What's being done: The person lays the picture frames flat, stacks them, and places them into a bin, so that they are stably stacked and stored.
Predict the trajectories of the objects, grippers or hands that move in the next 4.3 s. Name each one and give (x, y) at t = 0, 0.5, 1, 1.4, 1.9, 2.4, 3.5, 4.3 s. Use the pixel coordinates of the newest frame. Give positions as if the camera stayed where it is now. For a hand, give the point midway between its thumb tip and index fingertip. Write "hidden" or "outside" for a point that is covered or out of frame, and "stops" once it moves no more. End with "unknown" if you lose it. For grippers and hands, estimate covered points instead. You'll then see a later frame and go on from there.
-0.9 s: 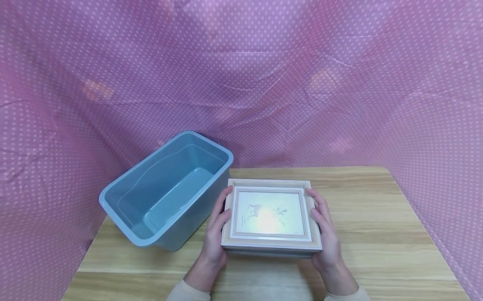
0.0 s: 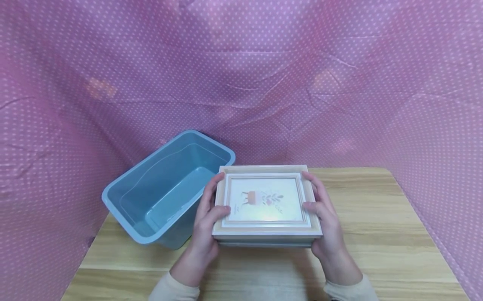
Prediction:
stack of cream picture frames: (266, 204) (260, 195) (253, 184) (238, 175) (211, 174) (185, 174) (170, 175) (168, 173)
left hand: (222, 190) (217, 182) (208, 172) (191, 164) (164, 165) (136, 166) (123, 176) (128, 176)
right hand: (298, 188) (292, 178) (284, 165) (268, 154) (239, 148) (211, 143) (191, 143) (183, 144)

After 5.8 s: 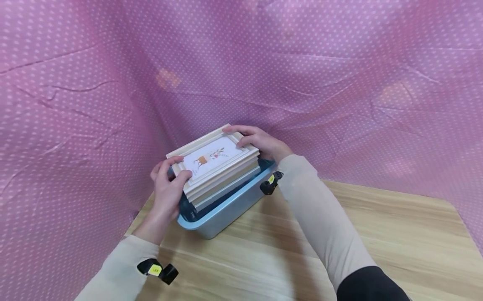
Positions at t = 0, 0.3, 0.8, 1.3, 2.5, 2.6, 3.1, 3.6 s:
stack of cream picture frames: (214, 165) (215, 167) (215, 169) (215, 172) (218, 174) (218, 175) (220, 185) (220, 185)
left hand: (182, 165) (186, 166) (190, 168) (191, 169) (195, 173) (196, 174) (192, 168) (192, 163)
right hand: (226, 138) (226, 145) (223, 150) (221, 153) (222, 158) (223, 158) (224, 153) (231, 144)

